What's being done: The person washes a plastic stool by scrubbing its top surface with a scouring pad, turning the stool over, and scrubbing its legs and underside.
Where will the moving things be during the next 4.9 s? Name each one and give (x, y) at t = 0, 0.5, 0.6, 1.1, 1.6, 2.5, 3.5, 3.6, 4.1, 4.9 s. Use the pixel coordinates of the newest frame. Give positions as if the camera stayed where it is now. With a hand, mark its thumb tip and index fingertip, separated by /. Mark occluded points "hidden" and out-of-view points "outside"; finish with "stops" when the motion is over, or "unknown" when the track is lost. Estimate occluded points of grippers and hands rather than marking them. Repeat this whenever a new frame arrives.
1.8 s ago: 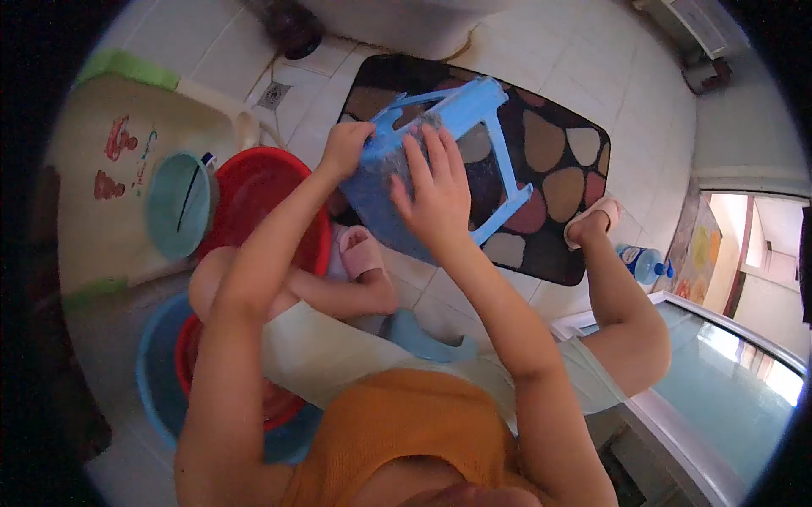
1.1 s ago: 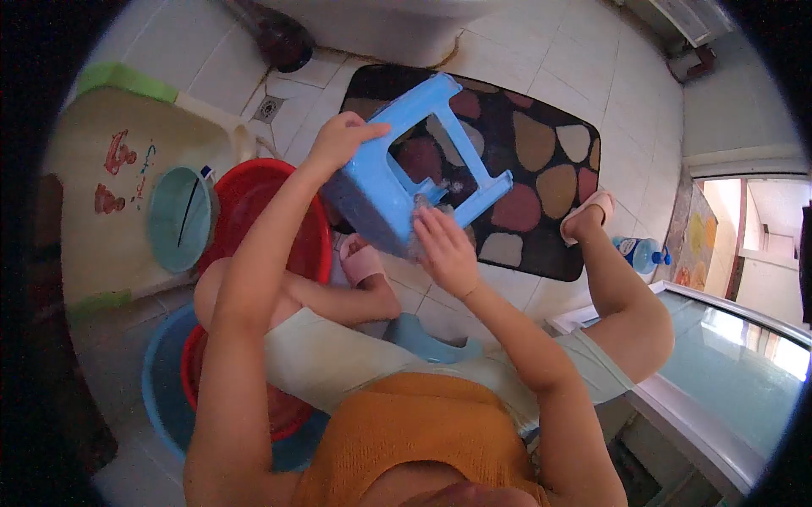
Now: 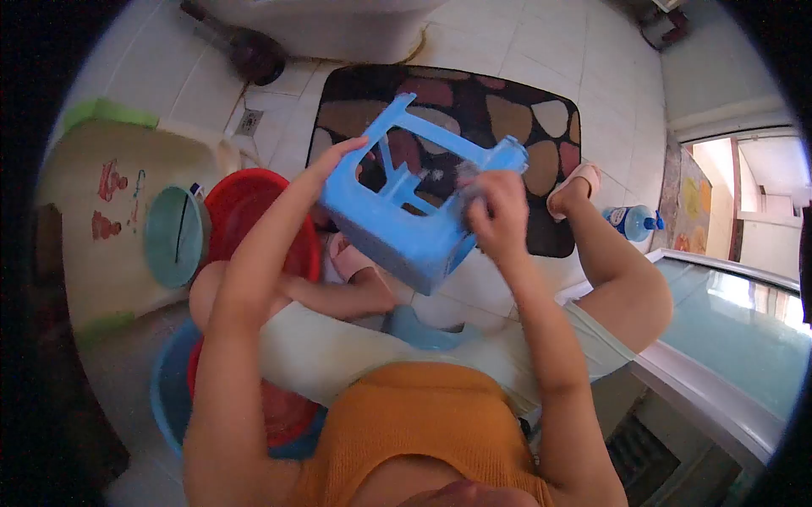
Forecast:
blue plastic stool: (416, 196) (398, 190) (397, 185) (398, 192) (397, 181) (392, 168) (384, 188) (380, 172) (369, 167) (360, 164)
gray scouring pad: (469, 184) (419, 158) (421, 149) (453, 142) (426, 154) (353, 161) (401, 161) (397, 172) (357, 136) (332, 127)
left hand: (365, 138)/(374, 156) (382, 170)/(364, 144) (398, 195)/(380, 154) (362, 181)/(363, 170) (349, 170)/(350, 159) (332, 160)/(334, 155) (358, 148)/(391, 152) (353, 147)/(385, 158) (336, 156)/(369, 156) (352, 149)/(361, 163)
right hand: (473, 202)/(472, 186) (425, 154)/(420, 143) (426, 146)/(420, 136) (458, 150)/(451, 136) (421, 164)/(416, 148) (352, 181)/(344, 162) (401, 193)/(404, 153) (405, 208)/(396, 172) (368, 161)/(351, 134) (341, 143)/(331, 123)

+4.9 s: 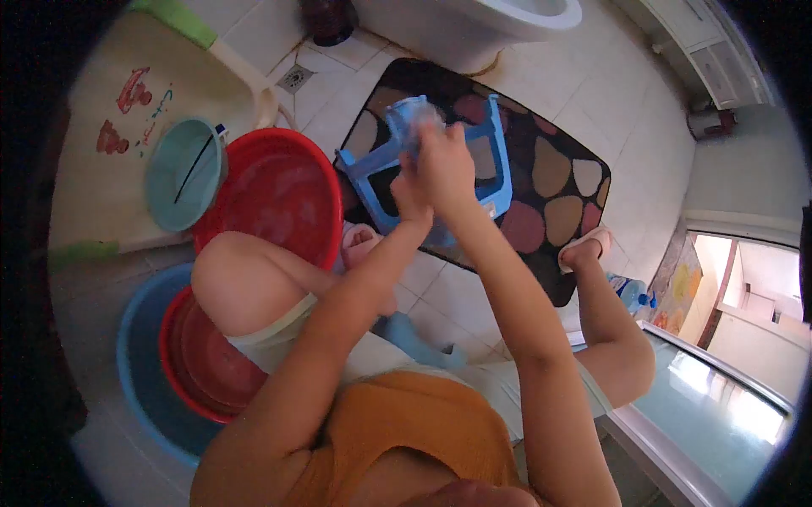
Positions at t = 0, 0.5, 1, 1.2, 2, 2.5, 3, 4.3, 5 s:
blue plastic stool: (425, 171) (424, 169) (436, 174) (441, 173) (469, 205) (445, 201) (453, 198) (443, 209) (427, 198)
gray scouring pad: (424, 129) (422, 144) (434, 130) (457, 221) (461, 238) (502, 207) (550, 219) (503, 182) (500, 177)
left hand: (425, 155)/(422, 169) (418, 157)/(413, 166) (426, 156)/(441, 163) (422, 151)/(439, 158) (437, 176)/(433, 177) (396, 164)/(403, 171) (404, 157)/(404, 167) (385, 152)/(396, 158) (364, 143)/(373, 150)
right hand: (427, 150)/(423, 125) (426, 160)/(419, 137) (438, 155)/(426, 133) (456, 242)/(450, 219) (473, 267)/(465, 247) (506, 229)/(500, 209) (550, 229)/(556, 208) (499, 184)/(501, 161) (499, 175)/(495, 164)

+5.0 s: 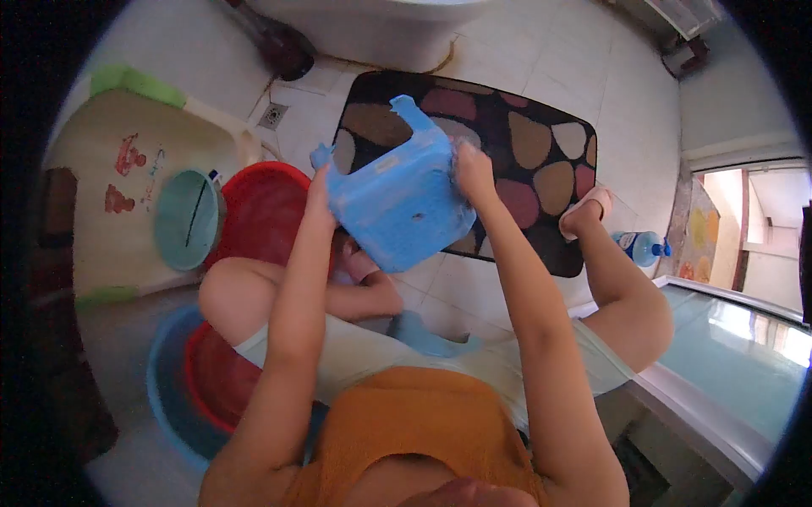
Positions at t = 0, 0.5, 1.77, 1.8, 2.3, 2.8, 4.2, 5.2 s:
blue plastic stool: (396, 193) (417, 203) (407, 171) (408, 172) (413, 173) (416, 169) (426, 178) (447, 199)
gray scouring pad: (457, 155) (470, 196) (451, 196) (469, 181) (487, 167) (471, 176) (482, 207) (426, 204)
left hand: (328, 157)/(343, 163) (426, 165)/(416, 177) (400, 183)/(392, 192) (400, 183)/(392, 193) (405, 186)/(397, 193) (405, 189)/(399, 195) (442, 218)/(429, 224) (415, 205)/(423, 213)
right hand: (454, 152)/(449, 144) (484, 184)/(471, 191) (457, 214)/(445, 200) (469, 202)/(458, 188) (485, 184)/(477, 170) (470, 195)/(466, 185) (492, 214)/(490, 203) (428, 216)/(425, 195)

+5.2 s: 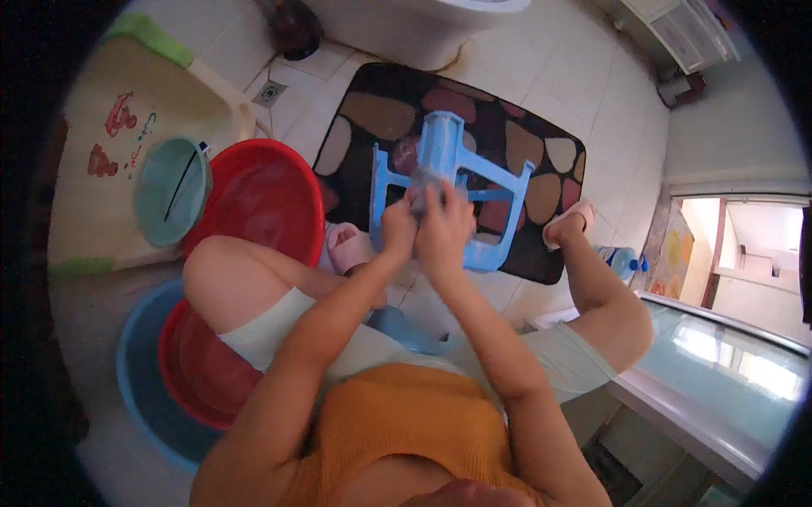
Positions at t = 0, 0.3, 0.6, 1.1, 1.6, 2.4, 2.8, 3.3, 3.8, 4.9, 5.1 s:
blue plastic stool: (447, 193) (445, 197) (442, 201) (433, 195) (415, 179) (401, 179) (402, 179) (404, 177) (404, 179) (391, 188) (392, 197)
gray scouring pad: (431, 194) (441, 152) (441, 135) (429, 250) (439, 213) (451, 209) (467, 200) (472, 192) (467, 197) (452, 179) (448, 162)
left hand: (415, 195)/(421, 205) (417, 196)/(420, 217) (414, 197)/(421, 220) (379, 181)/(397, 203) (352, 182)/(372, 192) (354, 200)/(357, 193) (352, 200)/(357, 197) (353, 193)/(364, 197) (353, 203)/(357, 200) (425, 184)/(431, 202) (421, 181)/(428, 205)
right hand: (432, 206)/(433, 184) (440, 173)/(445, 149) (445, 150)/(446, 129) (446, 267)/(432, 248) (440, 222)/(440, 194) (450, 214)/(462, 189) (464, 199)/(483, 181) (473, 186)/(488, 170) (470, 193)/(488, 176) (439, 192)/(463, 159) (436, 184)/(463, 155)

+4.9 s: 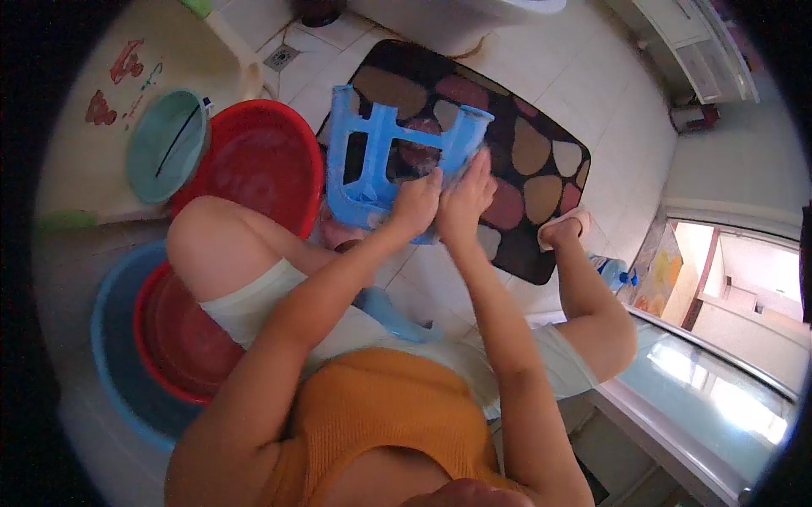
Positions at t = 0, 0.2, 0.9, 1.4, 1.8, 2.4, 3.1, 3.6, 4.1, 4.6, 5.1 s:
blue plastic stool: (400, 167) (399, 176) (413, 192) (418, 180) (414, 178) (431, 177) (426, 177) (448, 170) (441, 166) stops
gray scouring pad: (466, 167) (463, 149) (501, 142) (438, 174) (487, 137) (465, 156) (468, 165) (450, 140) (428, 130) (424, 124) (517, 170)
left hand: (437, 168)/(438, 188) (433, 165)/(435, 190) (469, 188)/(457, 197) (432, 161)/(438, 168) (440, 172)/(438, 177) (440, 170)/(440, 173) (430, 158)/(432, 158) (389, 151)/(406, 159) (391, 144)/(394, 160) (380, 151)/(382, 167) (398, 154)/(373, 145)
right hand: (450, 178)/(480, 149) (447, 170)/(479, 144) (493, 148)/(521, 142) (450, 201)/(442, 169) (485, 161)/(476, 139) (476, 176)/(471, 150) (478, 181)/(476, 160) (452, 164)/(450, 141) (430, 148)/(422, 130) (426, 135)/(424, 128) (524, 167)/(525, 165)

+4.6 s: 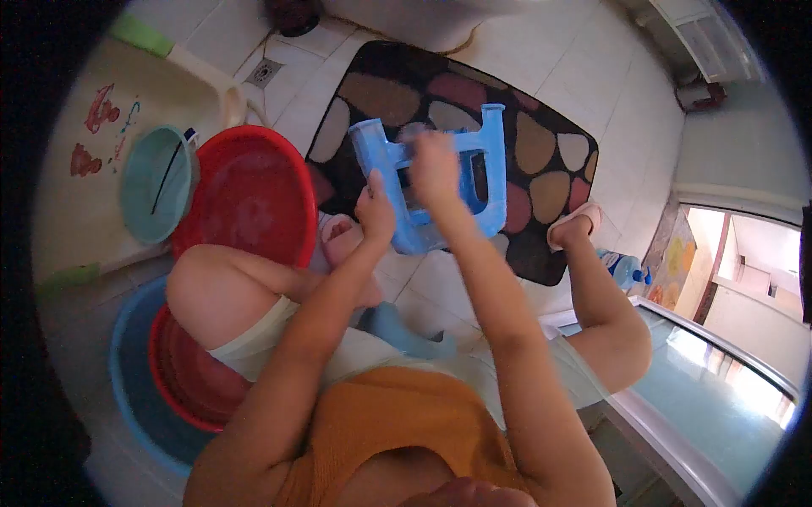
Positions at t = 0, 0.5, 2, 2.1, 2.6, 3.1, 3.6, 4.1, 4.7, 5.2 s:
blue plastic stool: (434, 180) (436, 182) (417, 179) (416, 179) (424, 180) (420, 178) stops
gray scouring pad: (416, 139) (522, 179) (456, 232) (486, 192) (528, 166) (498, 183) (506, 176) (503, 175) (503, 166) (483, 200)
left hand: (373, 171)/(379, 184) (392, 176)/(364, 168) (405, 245)/(425, 228) stops
right hand: (420, 152)/(417, 145) (529, 176)/(530, 172) (462, 243)/(455, 232) (483, 203)/(479, 191) (541, 171)/(547, 149) (506, 163)/(518, 170) (498, 163)/(512, 171) (498, 156)/(503, 165) (498, 154)/(504, 164) (482, 189)/(491, 195)

